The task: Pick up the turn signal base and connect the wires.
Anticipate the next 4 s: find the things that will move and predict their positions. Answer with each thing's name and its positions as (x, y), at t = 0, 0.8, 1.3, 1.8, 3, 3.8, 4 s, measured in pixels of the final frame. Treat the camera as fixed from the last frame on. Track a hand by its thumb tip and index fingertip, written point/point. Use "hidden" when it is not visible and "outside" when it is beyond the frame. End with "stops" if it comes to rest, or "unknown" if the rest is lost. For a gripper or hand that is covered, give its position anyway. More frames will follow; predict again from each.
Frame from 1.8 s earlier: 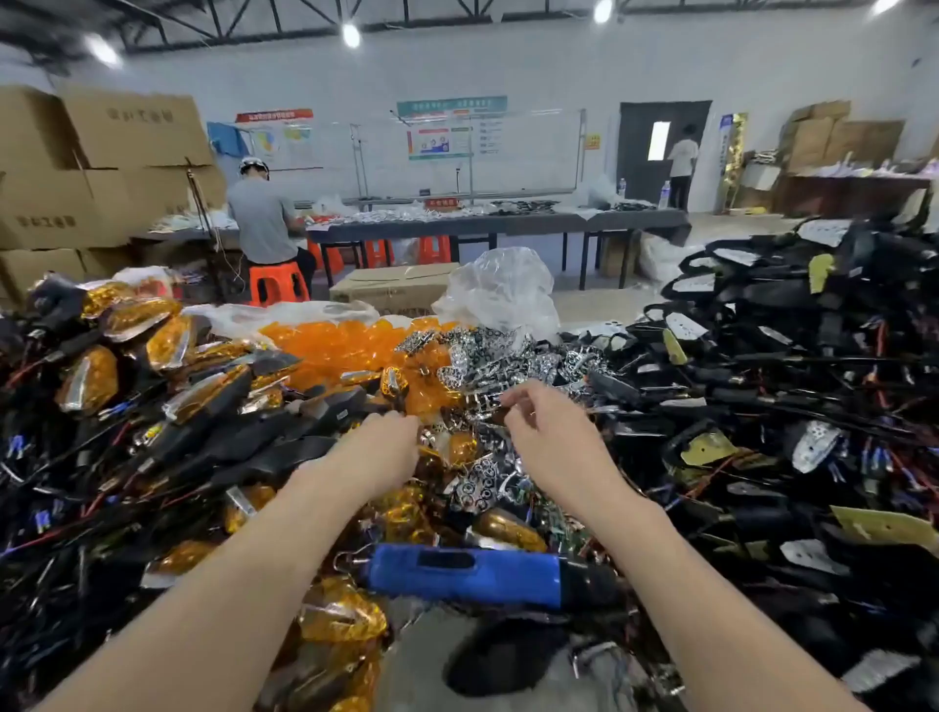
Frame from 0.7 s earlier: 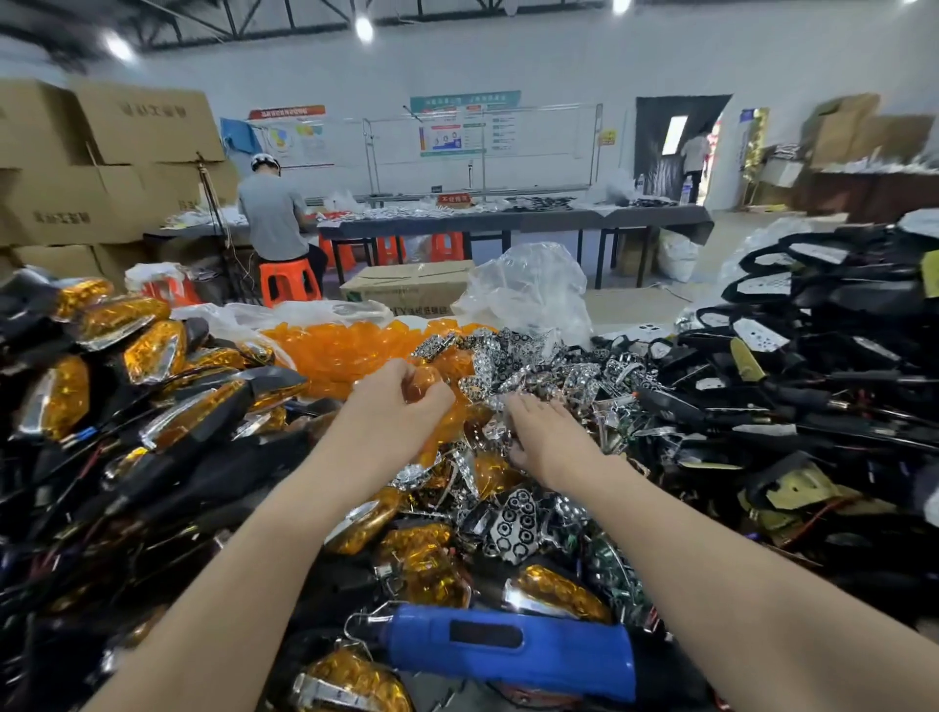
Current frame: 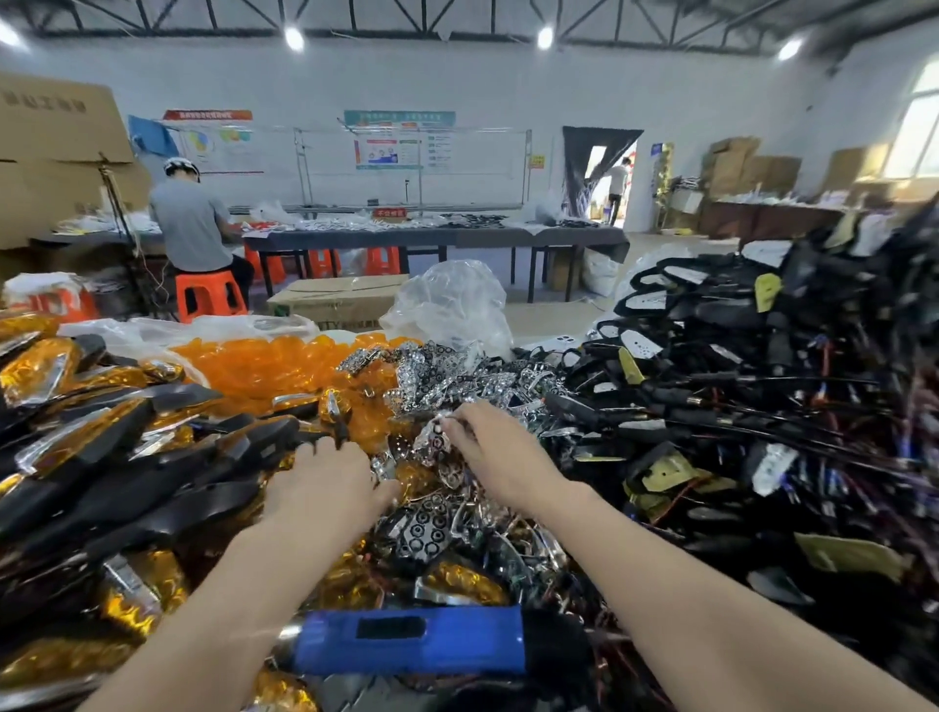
black turn signal base with white LED board and wires: hidden hidden (593, 416) (587, 410) (656, 523) (641, 543) (650, 556)
chrome LED reflector insert: hidden (496, 530) (490, 527) (476, 539) (548, 584) (564, 634) (574, 655)
left hand: (399, 470)/(351, 453) (495, 489)/(513, 496) (503, 493)/(515, 475) (488, 507)/(507, 486) (611, 575)/(585, 613) (599, 673)/(581, 619) (599, 668)/(586, 615)
right hand: (440, 422)/(446, 427) (670, 472)/(647, 435) (673, 431)/(681, 424) (658, 358)/(657, 372) (667, 468)/(621, 463) (658, 540)/(612, 495) (663, 544)/(621, 503)

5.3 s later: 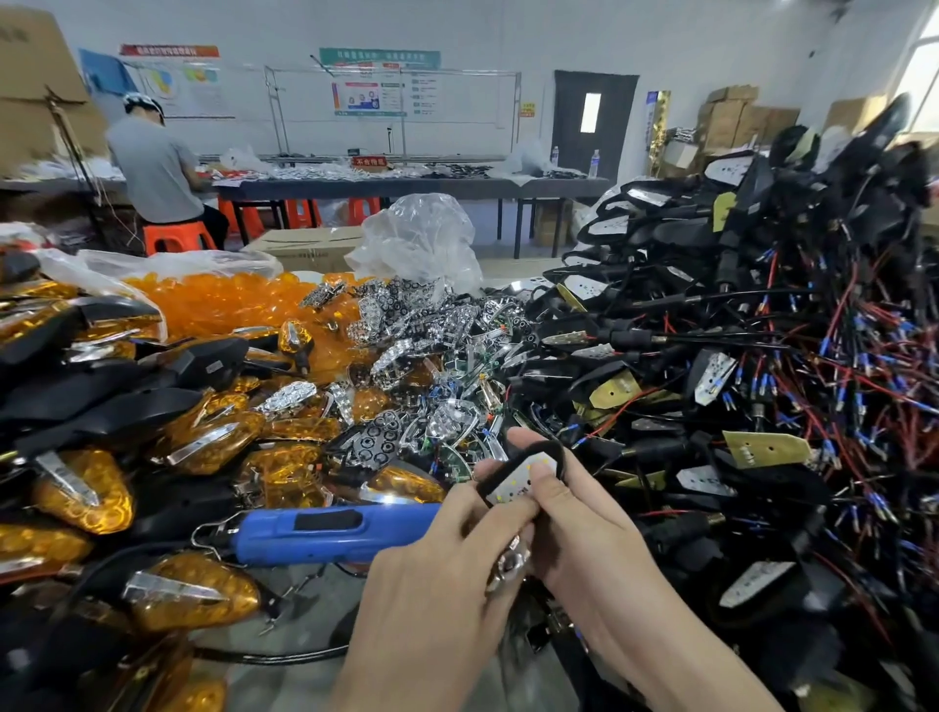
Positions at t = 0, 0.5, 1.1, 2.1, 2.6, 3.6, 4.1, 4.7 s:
black turn signal base with white LED board and wires: (519, 476) (599, 457) (603, 463) (587, 468) (588, 475) (585, 469) (583, 470) (566, 470)
chrome LED reflector insert: (508, 561) (491, 559) (482, 555) (464, 550) (482, 549) (469, 538) (473, 539) (457, 530)
left hand: (535, 547)/(550, 507) (551, 567)/(526, 522) (500, 546)/(491, 506) (494, 551)/(496, 524) (480, 601)/(485, 528) (513, 524)/(492, 509) (509, 540)/(496, 507) (510, 533)/(505, 534)
right hand: (534, 467)/(498, 433) (608, 433)/(589, 421) (609, 441)/(587, 433) (593, 445)/(564, 435) (585, 459)/(555, 447) (583, 445)/(555, 439) (586, 447)/(552, 439) (578, 438)/(544, 432)

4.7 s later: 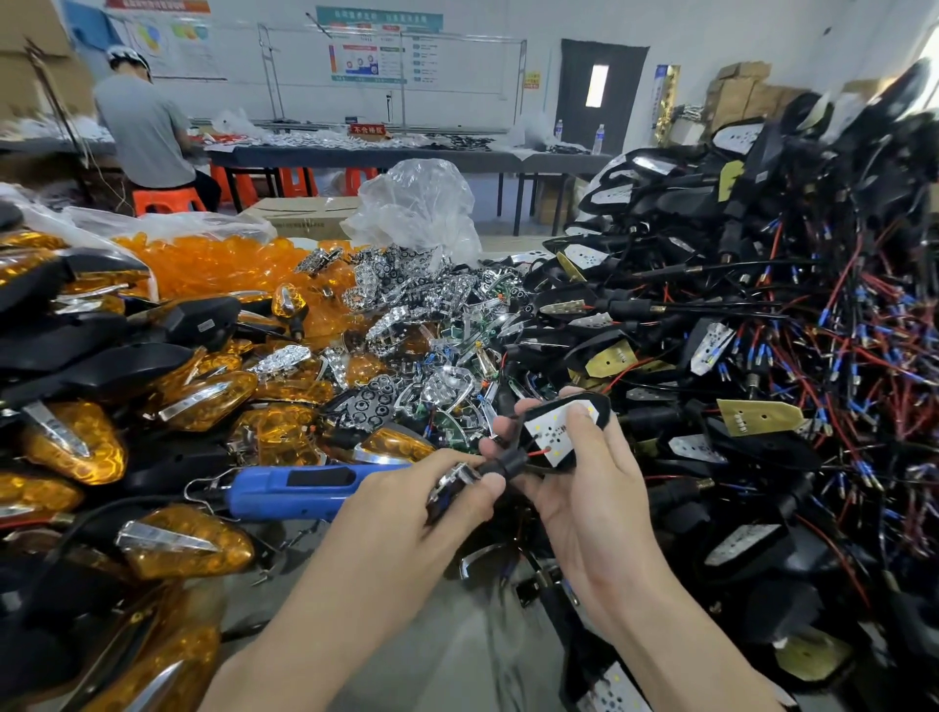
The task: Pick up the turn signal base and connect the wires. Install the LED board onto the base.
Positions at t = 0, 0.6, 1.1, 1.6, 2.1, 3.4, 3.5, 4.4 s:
black turn signal base with white LED board and wires: (559, 432) (563, 428) (555, 432) (554, 432) (557, 433) (547, 436) (545, 434) (534, 424)
chrome LED reflector insert: (449, 486) (490, 509) (402, 449) (425, 425) (408, 439) (465, 418) (469, 414) (497, 427)
left hand: (501, 488)/(497, 493) (544, 519)/(523, 480) (453, 417)/(459, 418) (463, 453)/(434, 401) (410, 428)/(421, 388) (475, 444)/(472, 401) (487, 446)/(478, 397) (528, 464)/(489, 396)
right hand: (572, 403)/(539, 396) (569, 393)/(543, 392) (566, 393)/(533, 397) (558, 395)/(530, 399) (561, 400)/(539, 402) (548, 402)/(530, 402) (545, 399)/(529, 400) (515, 411)/(504, 406)

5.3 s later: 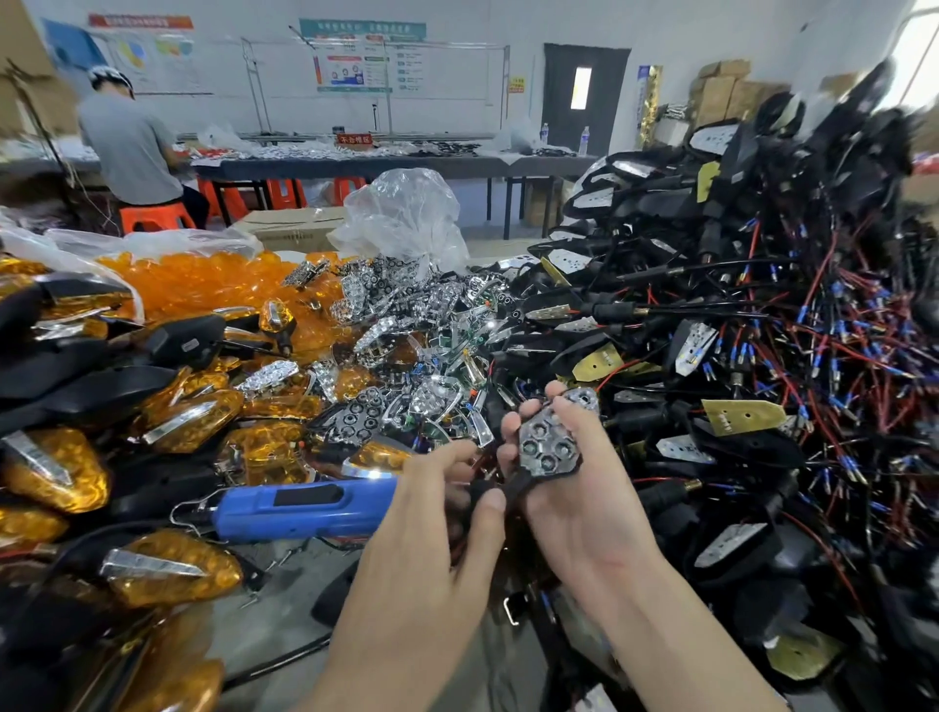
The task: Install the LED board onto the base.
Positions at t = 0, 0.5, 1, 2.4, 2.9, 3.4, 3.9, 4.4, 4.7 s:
black turn signal base with white LED board and wires: (549, 440) (584, 429) (589, 428) (492, 463) (484, 467) (491, 464) (485, 461) (497, 457) (485, 456)
chrome LED reflector insert: (552, 437) (587, 425) (592, 426) (492, 460) (484, 464) (491, 461) (485, 458) (497, 454) (485, 454)
left hand: (511, 508)/(503, 455) (497, 513)/(498, 524) (498, 510)/(500, 532) (490, 479)/(505, 414) (473, 471)/(489, 421) (464, 452)/(499, 501) (485, 475)/(500, 490) (498, 478)/(520, 481) (486, 469)/(503, 471)
right hand: (544, 400)/(539, 386) (593, 380)/(591, 376) (590, 385)/(597, 378) (495, 418)/(456, 422) (492, 423)/(452, 442) (497, 408)/(459, 434) (484, 411)/(453, 405) (498, 412)/(459, 450) (483, 412)/(451, 415)

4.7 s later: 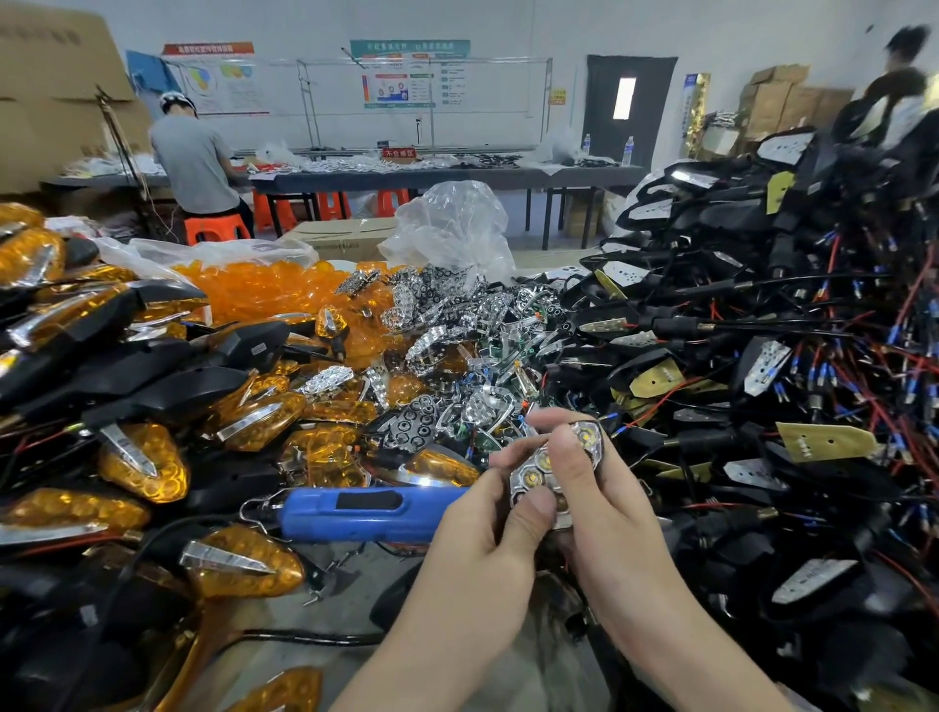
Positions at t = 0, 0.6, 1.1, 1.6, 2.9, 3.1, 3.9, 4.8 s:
black turn signal base with white LED board and wires: (553, 471) (560, 462) (656, 388) (729, 172) (650, 350) (658, 365) (668, 383) (680, 465)
chrome LED reflector insert: (553, 468) (560, 459) (662, 383) (734, 167) (644, 342) (652, 356) (661, 372) (675, 451)
left hand: (551, 484)/(571, 487) (559, 480)/(577, 470) (444, 628)/(470, 610) (455, 493)/(480, 453) (531, 427)/(514, 495) (542, 445)/(507, 515) (562, 447)/(540, 511) (627, 542)/(565, 538)
right hand: (558, 427)/(517, 428) (577, 418)/(535, 440) (686, 340)/(654, 340) (764, 100)/(738, 120) (680, 290)/(634, 291) (679, 305)/(639, 304) (686, 323)/(645, 313) (670, 405)/(681, 392)

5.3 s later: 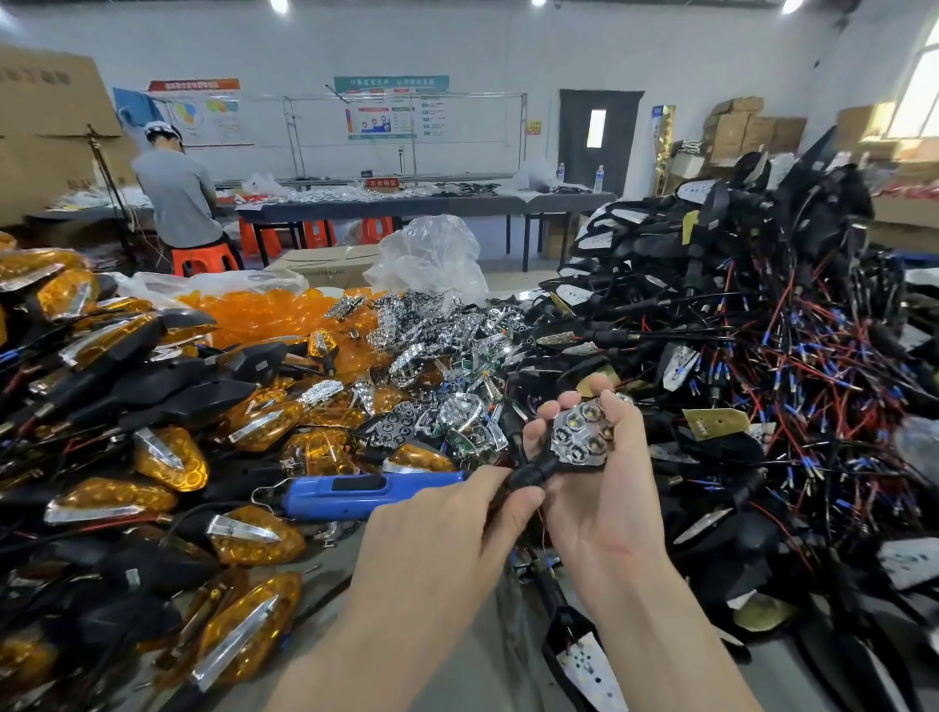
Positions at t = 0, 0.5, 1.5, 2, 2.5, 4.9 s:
black turn signal base with white LED board and wires: (584, 433) (586, 427) (565, 441) (566, 433) (568, 447) (563, 449)
chrome LED reflector insert: (585, 432) (588, 427) (565, 434) (567, 423) (567, 438) (512, 385)
left hand: (536, 509)/(513, 479) (547, 491)/(532, 492) (583, 449)/(571, 405) (587, 433)/(558, 420) (569, 422)/(576, 397) (520, 380)/(528, 381)
right hand: (592, 387)/(581, 375) (614, 387)/(577, 379) (588, 410)/(550, 400) (585, 411)/(542, 397) (592, 414)/(535, 403) (574, 419)/(549, 410)

